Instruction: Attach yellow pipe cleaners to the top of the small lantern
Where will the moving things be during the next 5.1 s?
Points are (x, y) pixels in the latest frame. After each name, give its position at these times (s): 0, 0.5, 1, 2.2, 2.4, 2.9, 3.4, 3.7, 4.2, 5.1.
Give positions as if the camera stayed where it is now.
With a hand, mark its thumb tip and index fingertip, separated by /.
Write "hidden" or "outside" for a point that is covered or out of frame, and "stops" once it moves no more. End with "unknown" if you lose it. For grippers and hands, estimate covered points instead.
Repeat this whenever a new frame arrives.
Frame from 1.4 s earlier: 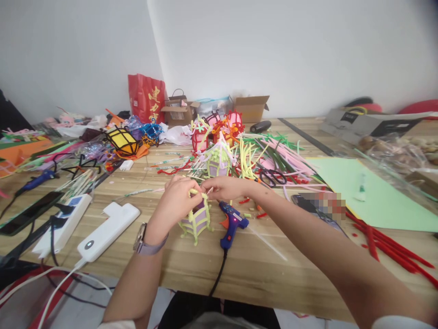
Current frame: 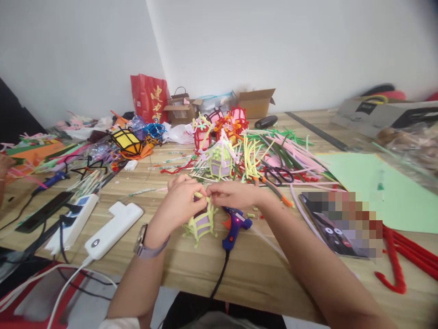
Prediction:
small yellow-green lantern with purple panels: (200, 219) (198, 216) (204, 204) (207, 197) (207, 191) (210, 184) (209, 181) (207, 177) (201, 182) (200, 183)
left hand: (202, 198)/(206, 201) (183, 175)/(184, 176) (196, 204)/(192, 204) (198, 194)/(201, 184) (187, 177)/(187, 171) (206, 192)/(203, 187) (201, 184)/(198, 180) (212, 188)/(207, 172) (208, 185)/(211, 185) (205, 186)/(209, 187)
right hand: (214, 201)/(211, 205) (215, 200)/(211, 204) (219, 197)/(216, 201) (225, 189)/(219, 192) (226, 184)/(220, 186) (226, 180)/(222, 180) (223, 179)/(219, 181) (220, 178)/(216, 176) (212, 180)/(210, 172) (212, 181)/(207, 182)

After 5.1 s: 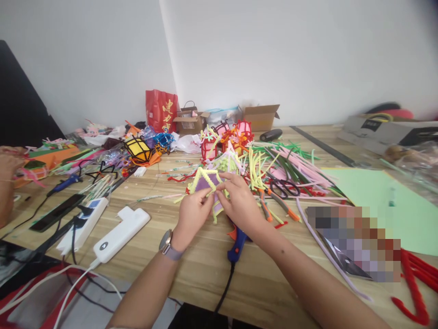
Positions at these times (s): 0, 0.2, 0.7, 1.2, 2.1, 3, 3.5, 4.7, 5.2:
small yellow-green lantern with purple panels: (207, 191) (206, 189) (206, 204) (207, 204) (209, 206) (208, 206) (209, 206) (207, 207) (200, 202)
left hand: (212, 194)/(216, 196) (205, 193)/(207, 200) (192, 204)/(194, 210) (202, 214)/(203, 204) (204, 208)/(198, 210) (202, 207)/(200, 206) (202, 206)/(199, 206) (209, 181)/(207, 181) (199, 176)/(199, 177)
right hand: (219, 190)/(215, 191) (220, 189)/(216, 190) (223, 201)/(210, 191) (218, 205)/(214, 202) (219, 209)/(216, 208) (218, 208)/(215, 206) (218, 207)/(216, 206) (214, 211)/(209, 204) (294, 149)/(287, 165)

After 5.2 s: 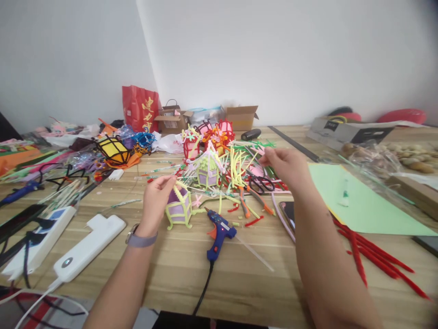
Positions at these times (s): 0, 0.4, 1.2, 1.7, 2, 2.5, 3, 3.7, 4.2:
left hand: (177, 178)/(178, 178) (175, 177)/(176, 177) (177, 178)/(178, 178) (168, 175)/(174, 179) (171, 177)/(175, 181) (174, 178)/(176, 180) (175, 178)/(175, 182) (174, 178)/(175, 182) (178, 183)/(177, 180)
right hand: (266, 149)/(261, 163) (254, 165)/(250, 168) (242, 208)/(245, 205) (239, 202)/(238, 206) (233, 199)/(234, 203) (182, 190)/(180, 191) (181, 189)/(179, 190) (180, 193)/(181, 195) (182, 192)/(181, 195)

